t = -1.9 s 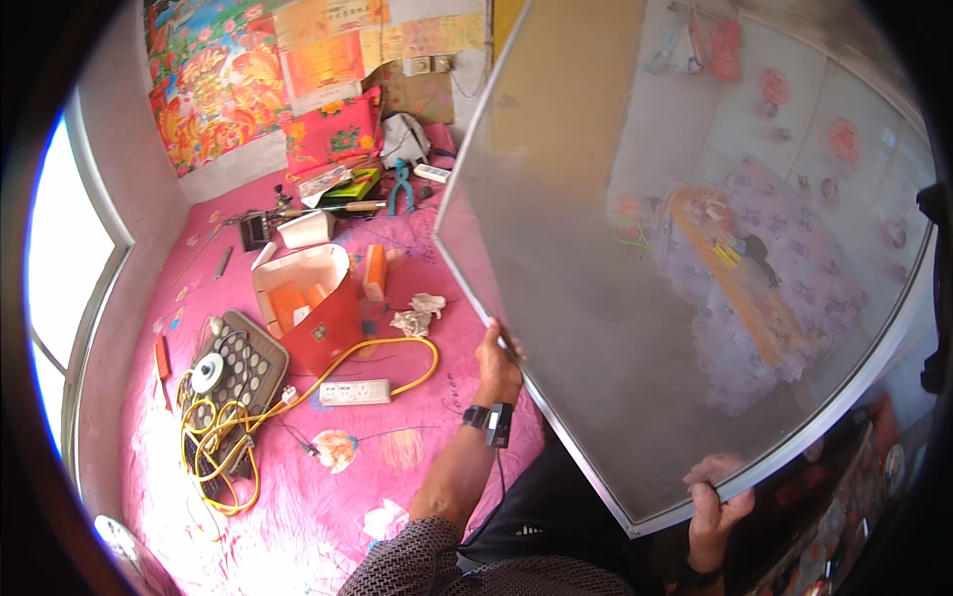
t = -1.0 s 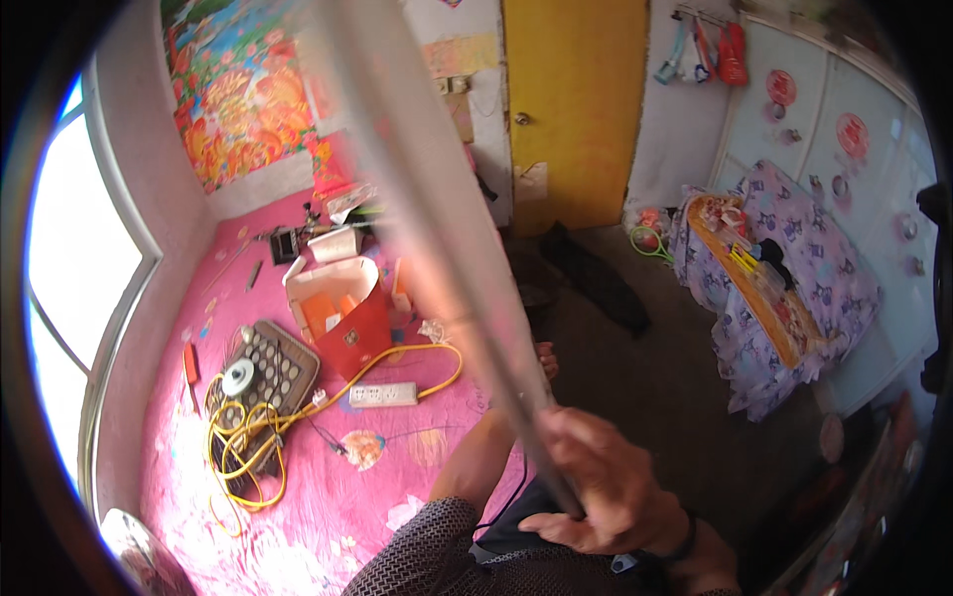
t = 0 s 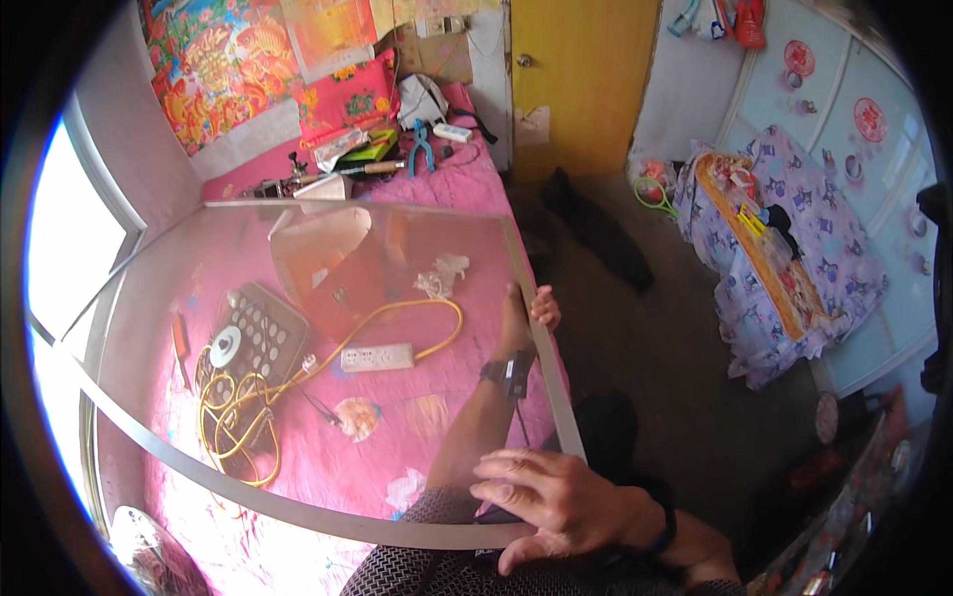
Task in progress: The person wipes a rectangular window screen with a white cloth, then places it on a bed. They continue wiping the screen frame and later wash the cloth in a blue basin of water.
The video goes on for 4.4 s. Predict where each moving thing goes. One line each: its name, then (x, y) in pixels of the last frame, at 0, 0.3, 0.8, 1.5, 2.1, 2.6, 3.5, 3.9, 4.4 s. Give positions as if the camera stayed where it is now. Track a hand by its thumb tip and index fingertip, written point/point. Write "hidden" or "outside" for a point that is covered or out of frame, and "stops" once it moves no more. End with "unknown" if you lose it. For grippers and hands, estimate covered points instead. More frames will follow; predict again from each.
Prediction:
aluminum-framed window screen: (328, 365) (347, 357) (385, 329) (349, 328) (315, 303) (287, 287) (271, 265) stops
left hand: (509, 276)/(546, 286) (513, 285)/(554, 293) (467, 353)/(513, 358) (414, 491)/(439, 462) (417, 462)/(434, 460) (328, 414)/(340, 416) (473, 373)/(473, 377) (564, 391)/(566, 388) (521, 356)/(518, 357)
right hand: (496, 556)/(482, 480) (553, 418)/(572, 393) (549, 404)/(549, 395) (534, 382)/(538, 384) (443, 382)/(457, 377) (602, 407)/(603, 406) (677, 458)/(672, 461) (679, 464)/(675, 466) (605, 450)/(598, 445)

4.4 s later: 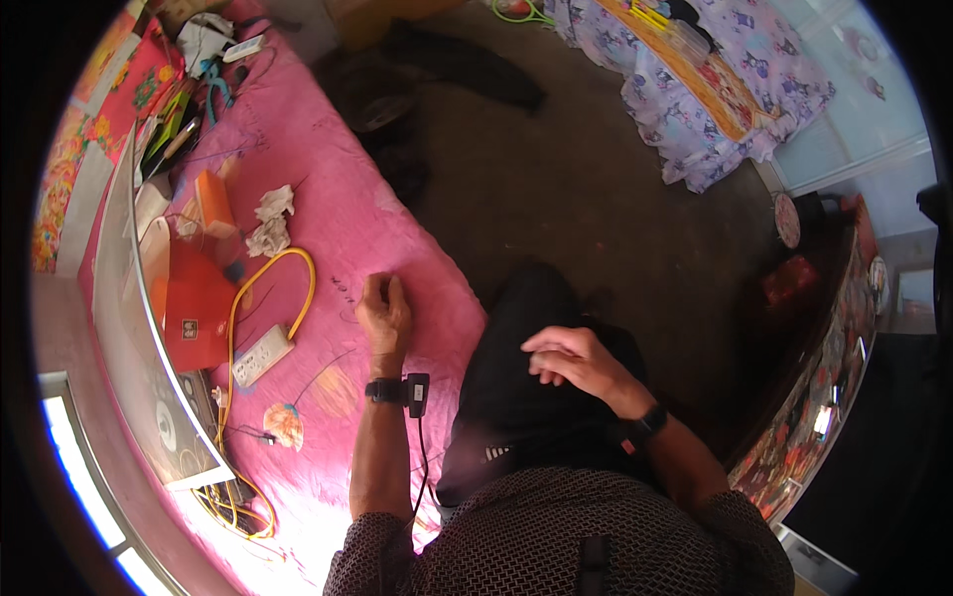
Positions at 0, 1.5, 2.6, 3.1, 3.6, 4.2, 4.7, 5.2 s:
left hand: (397, 273)/(395, 275) (398, 277)/(398, 278) (391, 287)/(389, 283) (400, 279)/(392, 275) (407, 262)/(394, 263) (371, 282)/(360, 289) (324, 440)/(330, 444) (325, 439)/(329, 444)
right hand: (544, 356)/(534, 348) (620, 295)/(616, 288) (516, 218)/(515, 216) (376, 212)/(371, 209) (323, 250)/(322, 247) (331, 233)/(330, 231) (335, 237)/(330, 235) (341, 235)/(336, 233)

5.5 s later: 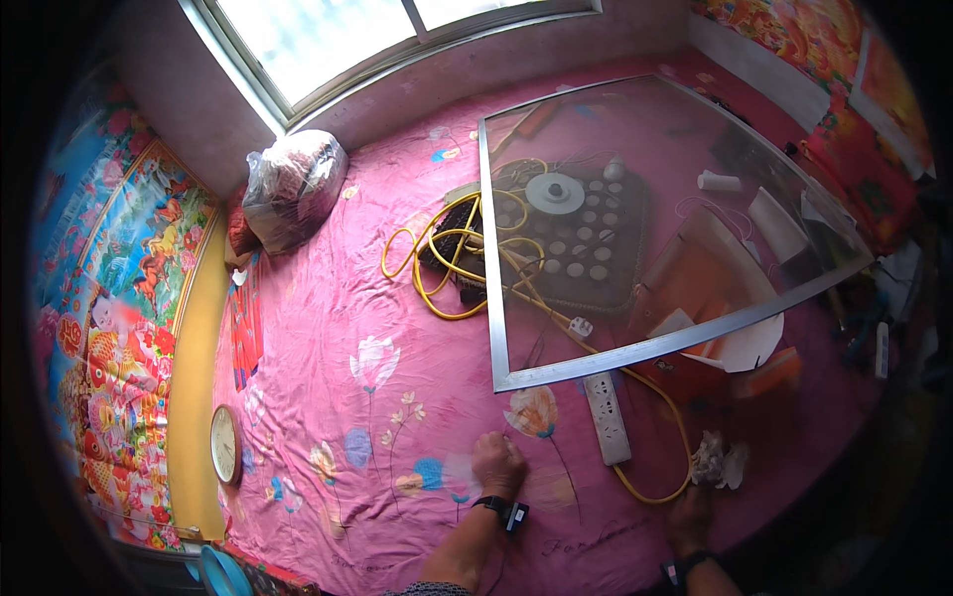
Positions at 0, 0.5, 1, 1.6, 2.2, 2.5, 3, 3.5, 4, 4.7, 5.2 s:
aluminum-framed window screen: (655, 216) (655, 216) (655, 216) (655, 216) (655, 216) (649, 233) (664, 325) (667, 392) (689, 395) (689, 395) (689, 376)
crumpled white cloth: (709, 457) (709, 457) (709, 457) (709, 457) (709, 457) (709, 457) (709, 457) (709, 457) (709, 457) (712, 489) (763, 496)
left hand: (508, 435)/(504, 437) (507, 438)/(503, 440) (508, 438)/(504, 440) (509, 438)/(505, 441) (507, 436)/(504, 439) (507, 437)/(504, 439) (501, 434)/(497, 435) (498, 430)/(493, 430) (495, 429)/(491, 432) (524, 446)/(531, 452) (619, 518)/(639, 516)
right hand: (682, 495)/(686, 486) (683, 495)/(687, 487) (686, 495)/(689, 488) (687, 496)/(691, 488) (611, 433)/(610, 421) (588, 346)/(577, 351) (687, 460)/(674, 454) (731, 502)/(715, 487) (715, 466)/(741, 444) (716, 494)/(726, 477) (758, 491)/(762, 481)

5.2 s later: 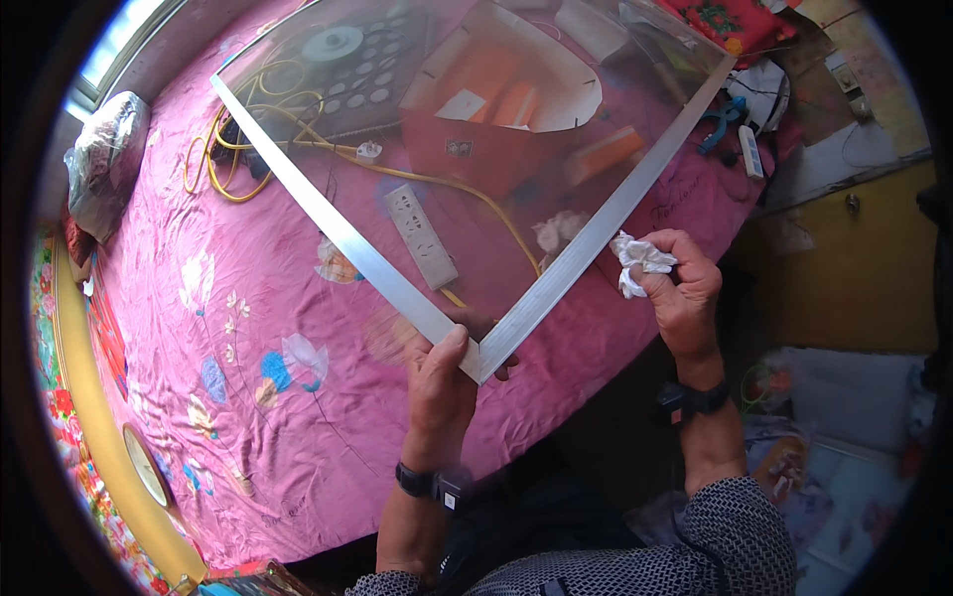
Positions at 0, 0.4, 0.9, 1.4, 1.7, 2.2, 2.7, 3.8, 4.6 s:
aluminum-framed window screen: (469, 127) (476, 132) (450, 133) (459, 153) (454, 161) (469, 173) (473, 180) (470, 178) (485, 188)
crumpled white cloth: (640, 262) (654, 242) (458, 350) (527, 305) (536, 312) (585, 271) (563, 308) (558, 323) (624, 280)
left hand: (451, 330)/(483, 325) (451, 331)/(482, 329) (466, 323)/(484, 328) (482, 326)/(511, 322) (499, 328)/(520, 324) (508, 332)/(539, 330) (477, 330)/(522, 333) (511, 341)/(534, 333) (506, 335)/(540, 339)
right hand: (635, 268)/(635, 254) (643, 262)/(649, 229) (504, 350)/(486, 341) (541, 335)/(529, 321) (550, 340)/(543, 325) (584, 293)/(594, 273) (562, 337)/(560, 310) (562, 347)/(563, 336) (616, 294)/(620, 278)

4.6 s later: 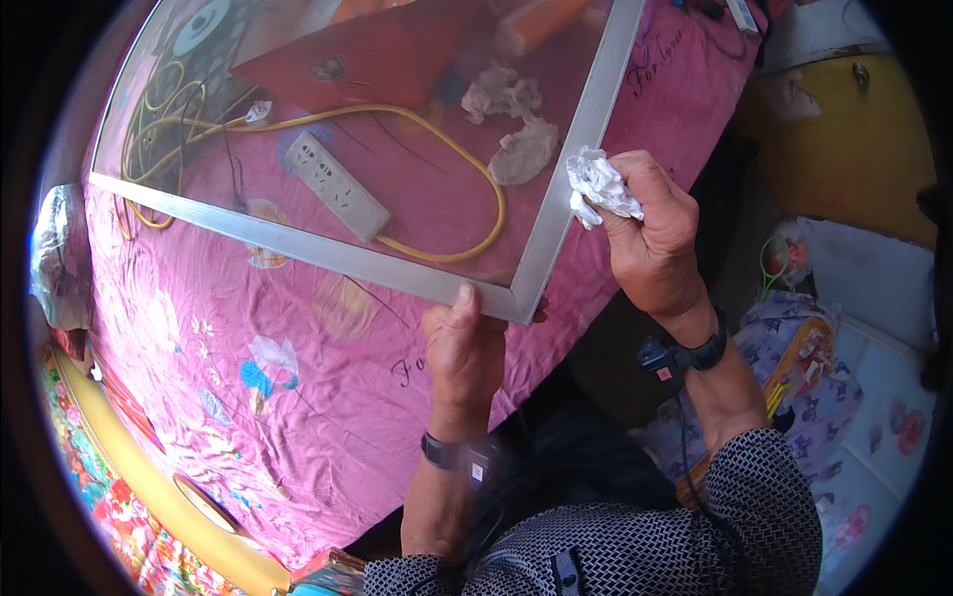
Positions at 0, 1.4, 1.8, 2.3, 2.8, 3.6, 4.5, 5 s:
aluminum-framed window screen: (365, 104) (357, 93) (363, 98) (369, 109) (377, 116) (361, 101) (345, 99) (346, 94)
crumpled white cloth: (599, 186) (503, 302) (520, 275) (589, 216) (549, 237) (612, 259) (510, 207) (491, 353)
left hand: (455, 286)/(507, 275) (469, 294)/(493, 295) (482, 290)/(498, 292) (474, 292)/(504, 274) (491, 320)/(517, 294) (453, 356)/(485, 306) (461, 352)/(487, 312) (458, 351)/(464, 309)
right hand: (596, 197)/(596, 176) (527, 289)/(532, 267) (532, 299)/(539, 278) (597, 220)/(596, 204) (570, 245)/(568, 224) (607, 270)/(614, 246) (554, 216)/(532, 194) (500, 356)/(484, 340)

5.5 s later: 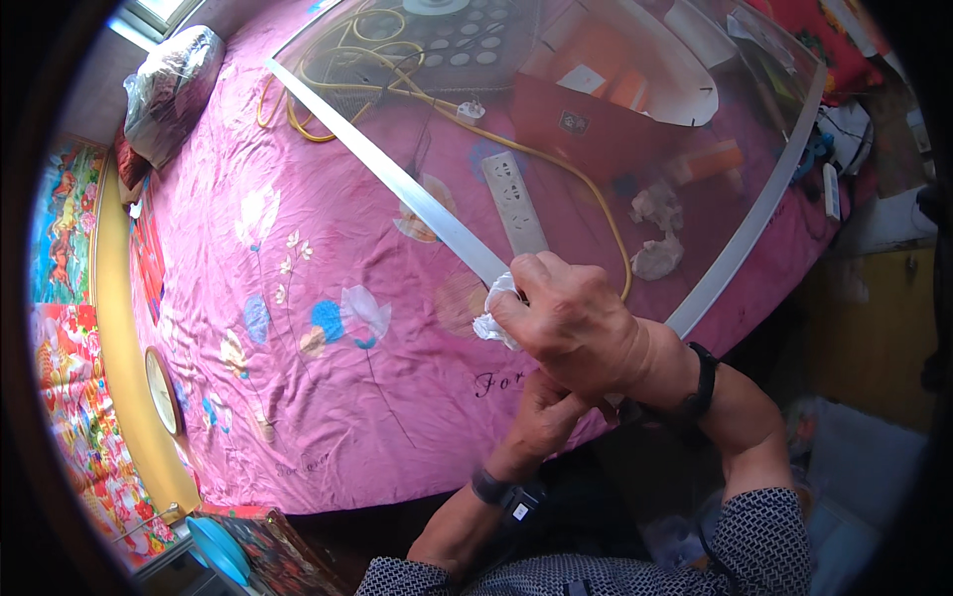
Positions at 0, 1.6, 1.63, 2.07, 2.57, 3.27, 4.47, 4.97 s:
aluminum-framed window screen: (573, 149) (547, 222) (548, 220) (540, 178) (540, 161) (481, 257) (376, 269) (376, 269)
crumpled white cloth: (499, 313) (628, 339) (626, 337) (629, 351) (625, 345) (628, 340) (611, 366) (611, 366)
left hand: (596, 386)/(609, 377) (511, 427)/(528, 424) (500, 428)/(518, 426) (436, 433)/(458, 428) (394, 429)/(413, 429) (384, 455)/(410, 443) (388, 416)/(384, 414) (271, 574)/(274, 543)
right hand: (523, 329)/(517, 312) (630, 347)/(632, 335) (625, 346)/(628, 334) (622, 350)/(632, 347) (622, 350)/(631, 349) (632, 346)/(642, 349) (536, 444)/(535, 438) (346, 461)/(351, 463)

